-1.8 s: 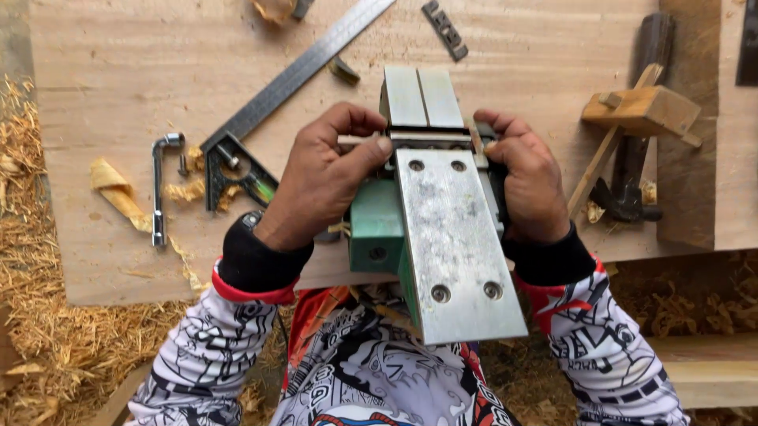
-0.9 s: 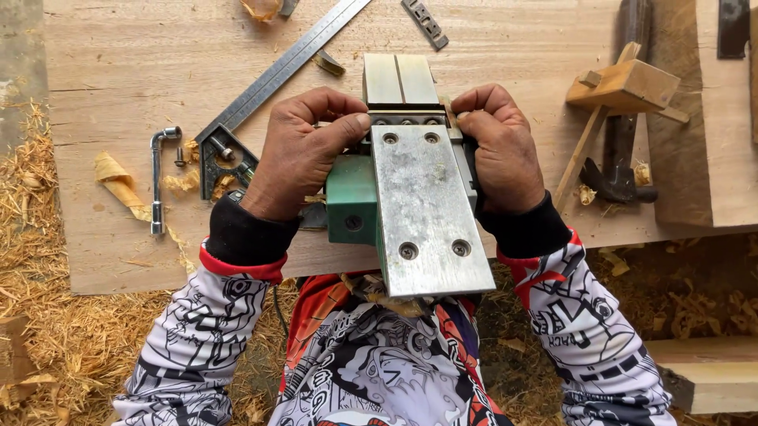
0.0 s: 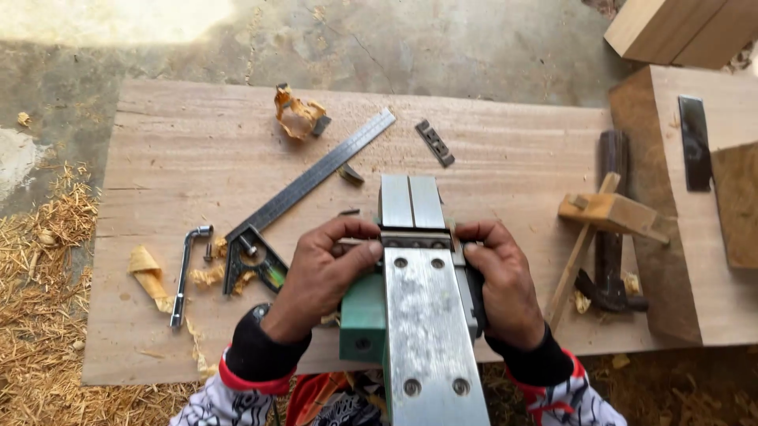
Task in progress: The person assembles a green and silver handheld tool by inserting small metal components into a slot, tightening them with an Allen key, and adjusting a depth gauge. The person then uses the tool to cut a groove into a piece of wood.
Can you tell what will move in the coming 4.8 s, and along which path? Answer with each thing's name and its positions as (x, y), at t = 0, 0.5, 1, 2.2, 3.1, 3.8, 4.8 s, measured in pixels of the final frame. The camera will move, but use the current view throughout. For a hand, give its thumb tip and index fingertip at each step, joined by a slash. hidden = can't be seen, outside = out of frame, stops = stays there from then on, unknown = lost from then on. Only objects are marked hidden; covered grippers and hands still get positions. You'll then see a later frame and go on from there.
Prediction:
green and silver electric planer: (419, 305) (415, 288) stops
left hand: (378, 249)/(382, 237) (376, 253)/(379, 237) (376, 250)/(377, 236) (377, 247)/(378, 237) (381, 243)/(380, 240) (386, 243)/(402, 223) (387, 252)/(402, 235)

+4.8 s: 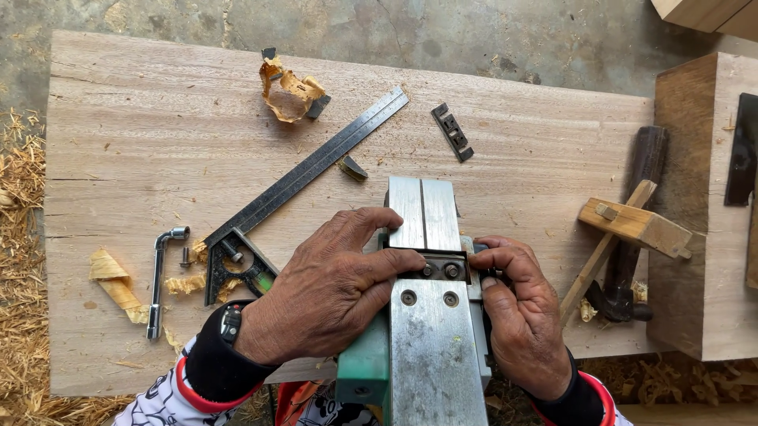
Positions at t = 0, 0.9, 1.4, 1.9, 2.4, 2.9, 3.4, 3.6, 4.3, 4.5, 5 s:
left hand: (397, 288)/(416, 265) (377, 285)/(402, 264) (376, 286)/(401, 263) (377, 283)/(402, 263) (376, 284)/(404, 264) (379, 284)/(405, 262) (368, 289)/(377, 242) (369, 290)/(378, 255) (369, 287)/(377, 256) (371, 286)/(381, 253) (379, 285)/(384, 251)
right hand: (487, 281)/(472, 265) (448, 272)/(449, 254) (443, 272)/(444, 256) (442, 264)/(450, 254) (445, 269)/(453, 257) (451, 269)/(450, 257) (444, 271)/(456, 259) (443, 275)/(448, 258) (478, 248)/(479, 246) (495, 262)/(488, 256) (497, 276)/(491, 252)

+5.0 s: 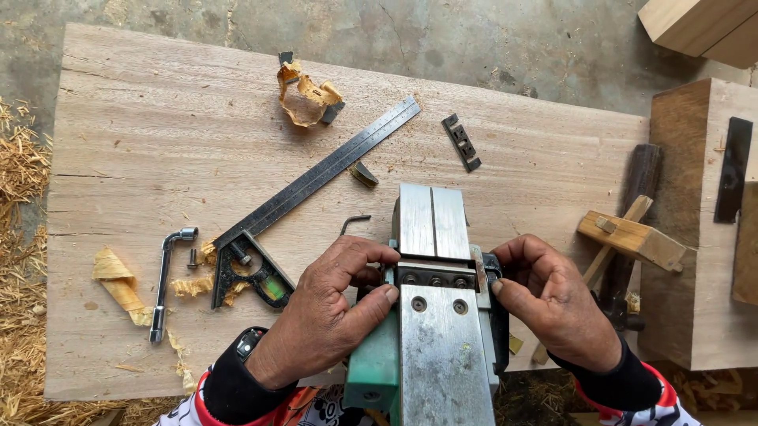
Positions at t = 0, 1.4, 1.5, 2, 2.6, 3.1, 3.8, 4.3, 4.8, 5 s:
left hand: (390, 293)/(394, 259) (388, 278)/(393, 261) (387, 277)/(393, 260) (385, 277)/(387, 264) (391, 279)/(393, 264) (391, 253)/(389, 244) stops
right hand: (498, 286)/(492, 262) (495, 281)/(490, 262) (495, 282)/(491, 261) (495, 281)/(491, 261) (498, 282)/(492, 260) (486, 259)/(491, 250) stops

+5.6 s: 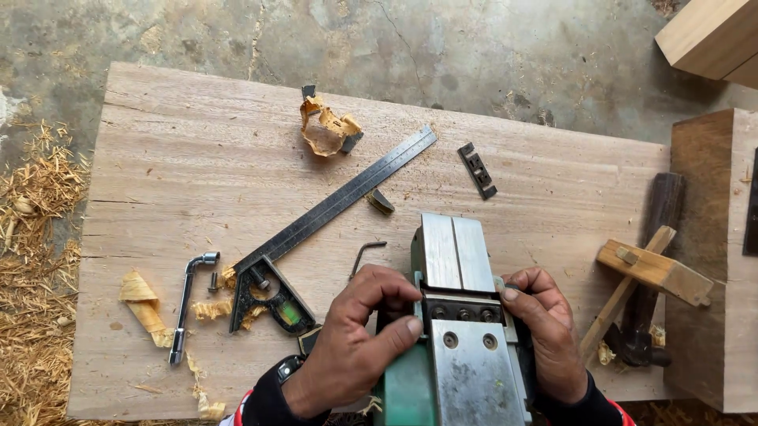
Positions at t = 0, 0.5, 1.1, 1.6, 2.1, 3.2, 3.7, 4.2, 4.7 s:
green and silver electric planer: (464, 357) (465, 354) (459, 363) (455, 369) (449, 373) (447, 376) (445, 374) (429, 382) (434, 381)
left hand: (414, 322)/(415, 297) (407, 325)/(425, 307) (396, 328)/(416, 298) (396, 332)/(416, 304) (389, 334)/(409, 304) (390, 337)/(407, 304) (388, 336)/(406, 304) (374, 335)/(397, 305) (378, 343)/(389, 291)
right hand: (510, 290)/(513, 283) (512, 288)/(513, 279) (521, 318)/(515, 291) (507, 302)/(509, 279) (434, 316)/(432, 305) (431, 315)/(430, 300) (425, 311)/(433, 298) (305, 257)/(290, 238) (292, 229)/(287, 236)

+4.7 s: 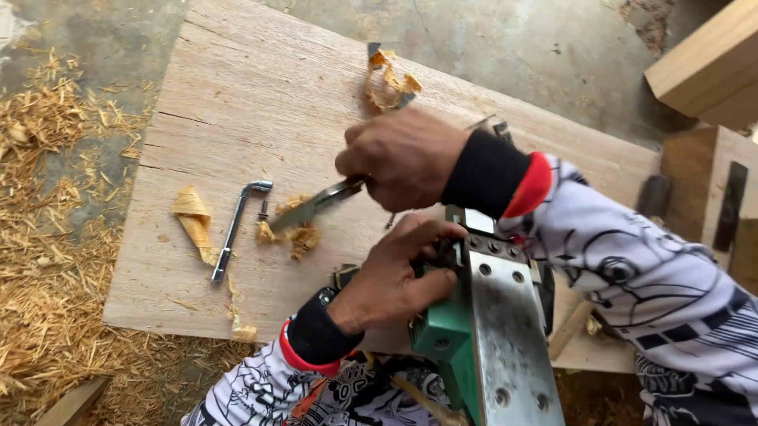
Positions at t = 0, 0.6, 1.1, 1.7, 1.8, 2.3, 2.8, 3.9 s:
green and silver electric planer: (500, 314) (512, 290) (503, 289) (511, 303) (513, 308) (512, 304) (516, 303) (519, 307)
combination square with steel ruler: (355, 183) (619, 227) (554, 248) (566, 225) (566, 225) (566, 225) (566, 225) (572, 226)
left hand: (447, 280)/(459, 236) (476, 264)/(498, 218) (475, 269)/(496, 216) (476, 277)/(496, 221) (477, 275)/(497, 219) (467, 269)/(487, 216) (472, 266)/(488, 217) (468, 252)/(485, 233)
right hand: (376, 170)/(370, 177) (640, 267)/(656, 259) (571, 297)/(557, 279) (581, 292)/(566, 252) (588, 297)/(573, 261) (568, 279)/(549, 262) (574, 282)/(555, 264) (546, 319)/(545, 293)

